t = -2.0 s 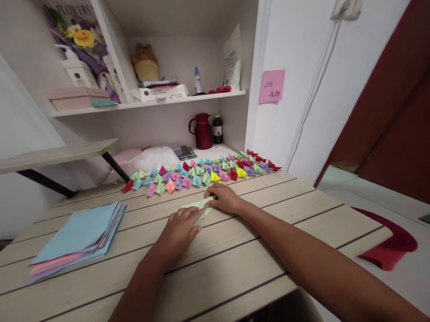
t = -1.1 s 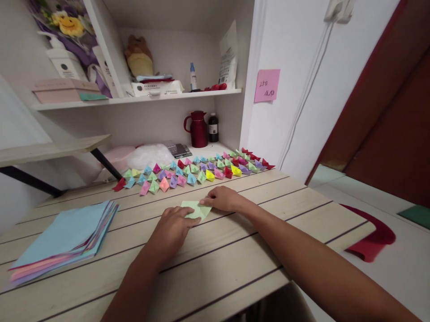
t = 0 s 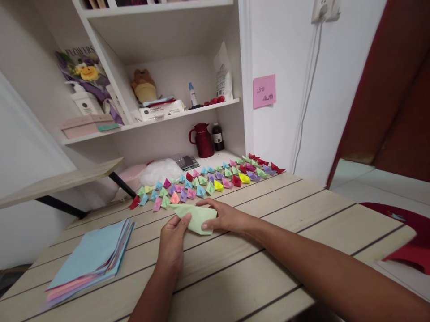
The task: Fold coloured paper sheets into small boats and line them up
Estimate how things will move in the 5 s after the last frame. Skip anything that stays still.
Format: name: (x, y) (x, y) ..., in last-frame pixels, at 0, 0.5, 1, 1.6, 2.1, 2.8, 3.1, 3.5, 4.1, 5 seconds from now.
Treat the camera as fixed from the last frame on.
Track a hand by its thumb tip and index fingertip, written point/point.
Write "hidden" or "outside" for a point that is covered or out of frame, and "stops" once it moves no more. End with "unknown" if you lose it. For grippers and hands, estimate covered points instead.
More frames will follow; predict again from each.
light green folded paper: (196, 218) (196, 220) (199, 223) (195, 218) (198, 220) (198, 219) (192, 215) (202, 219) (208, 204) (203, 213)
left hand: (191, 214)/(191, 208) (193, 215)/(192, 209) (195, 217)/(194, 212) (195, 217)/(196, 214) (201, 220)/(203, 224) (206, 222)/(204, 226) (198, 219)/(196, 226) (205, 227)/(202, 232) (205, 220)/(201, 221) (195, 215)/(192, 221)
right hand: (203, 228)/(197, 207) (209, 207)/(202, 200) (207, 220)/(201, 223) (205, 216)/(208, 216) (206, 216)/(212, 211) (207, 211)/(208, 205) (212, 197)/(210, 187) (204, 227)/(201, 217) (207, 204)/(216, 207) (203, 212)/(212, 213)

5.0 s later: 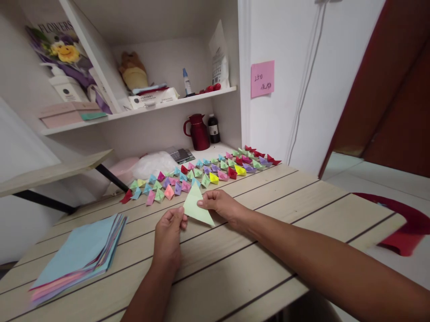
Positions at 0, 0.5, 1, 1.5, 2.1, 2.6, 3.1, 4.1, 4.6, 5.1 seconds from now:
light green folded paper: (197, 206) (198, 202) (195, 206) (187, 208) (194, 209) (194, 210) (197, 210) (196, 208) (203, 218) (207, 221)
left hand: (188, 209)/(185, 214) (184, 207)/(185, 211) (185, 208)/(185, 212) (178, 206)/(178, 214) (183, 206)/(182, 215) (185, 206)/(184, 215) (187, 208)/(186, 217) (187, 208)/(184, 216) (194, 212)/(194, 218) (196, 217)/(196, 210)
right hand: (196, 205)/(206, 206) (197, 201)/(208, 203) (194, 207)/(206, 208) (198, 197)/(196, 208) (197, 197)/(195, 191) (198, 197)/(200, 201) (199, 196)/(199, 190) (202, 199)/(199, 182) (198, 213)/(195, 192) (209, 218)/(205, 209)

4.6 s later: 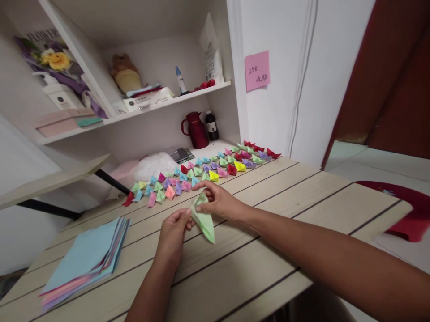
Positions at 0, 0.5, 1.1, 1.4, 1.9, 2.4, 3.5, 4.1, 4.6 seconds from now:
light green folded paper: (203, 217) (208, 220) (206, 215) (206, 215) (209, 217) (213, 226) (205, 216) (203, 221) (205, 223)
left hand: (193, 212)/(194, 217) (196, 216)/(196, 209) (195, 226)/(197, 214) (197, 226)/(197, 216) (197, 221)/(201, 222) (197, 223)/(205, 222) (188, 223)/(191, 214) (187, 223)/(199, 211) (190, 224)/(201, 221)
right hand: (197, 212)/(194, 192) (209, 217)/(205, 208) (210, 214)/(206, 207) (209, 219)/(203, 214) (206, 222)/(202, 213) (207, 226)/(203, 221) (206, 216)/(207, 214) (210, 215)/(207, 214) (209, 217)/(193, 203)

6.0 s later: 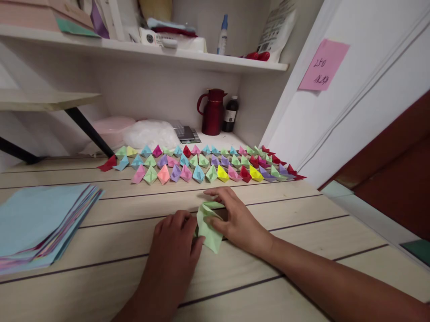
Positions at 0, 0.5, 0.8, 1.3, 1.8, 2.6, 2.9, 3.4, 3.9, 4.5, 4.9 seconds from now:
left hand: (196, 238)/(199, 231) (201, 248)/(200, 227) (200, 237)/(197, 215) (197, 247)/(204, 220) (194, 244)/(201, 218) (192, 244)/(196, 230) (192, 245)/(206, 219) (192, 247)/(204, 227) (191, 249)/(201, 228) (204, 245)/(208, 221) (214, 271)/(218, 236)
right hand: (213, 218)/(205, 196) (226, 221)/(216, 215) (223, 218)/(210, 214) (225, 220)/(202, 214) (225, 228)/(208, 227) (212, 225)/(217, 222) (209, 225)/(215, 220) (218, 216)/(212, 203) (216, 219)/(207, 220) (212, 221)/(208, 220) (212, 215)/(208, 205)

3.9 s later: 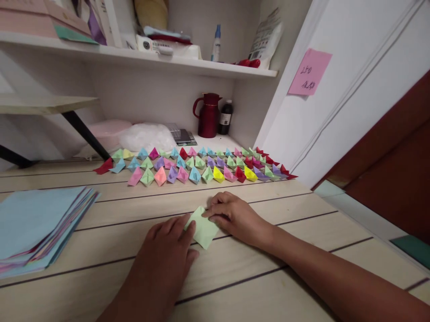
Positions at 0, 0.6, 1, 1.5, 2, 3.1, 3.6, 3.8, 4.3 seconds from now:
light green folded paper: (203, 227) (207, 230) (211, 228) (216, 230) (212, 244) (208, 244) (206, 246) (203, 250) (208, 240)
left hand: (188, 248)/(197, 227) (200, 243)/(204, 220) (211, 269)/(215, 234) (215, 273)/(219, 240) (208, 269)/(212, 237) (208, 272)/(207, 237) (206, 271)/(208, 237) (203, 277)/(206, 237) (200, 246)/(206, 240)
right hand: (212, 218)/(204, 219) (209, 220)/(204, 219) (208, 214)/(205, 205) (213, 220)/(212, 211) (213, 219)/(214, 221) (214, 236)/(212, 226) (217, 238)/(212, 235) (216, 243)/(212, 244) (208, 258)/(202, 239)

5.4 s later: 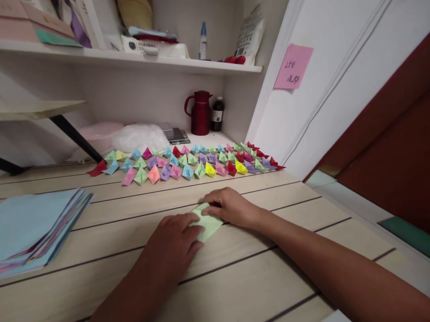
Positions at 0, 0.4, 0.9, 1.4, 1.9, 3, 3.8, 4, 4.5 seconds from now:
light green folded paper: (207, 221) (203, 218) (195, 216) (199, 214) (196, 213) (191, 208) (197, 207) stops
left hand: (198, 241)/(207, 230) (194, 247)/(200, 225) (188, 237)/(196, 240) (182, 235)/(198, 219) (184, 239)/(203, 229) (181, 223)/(186, 211) (181, 224)/(195, 208) (183, 225)/(197, 217) (183, 224)/(197, 218)
right hand: (203, 214)/(204, 211) (207, 231)/(195, 210) (204, 220)/(193, 213) (208, 233)/(195, 215) (205, 237)/(195, 219) (200, 210)/(200, 210) (197, 206)/(202, 204) (200, 207)/(202, 200) (206, 202)/(200, 204)

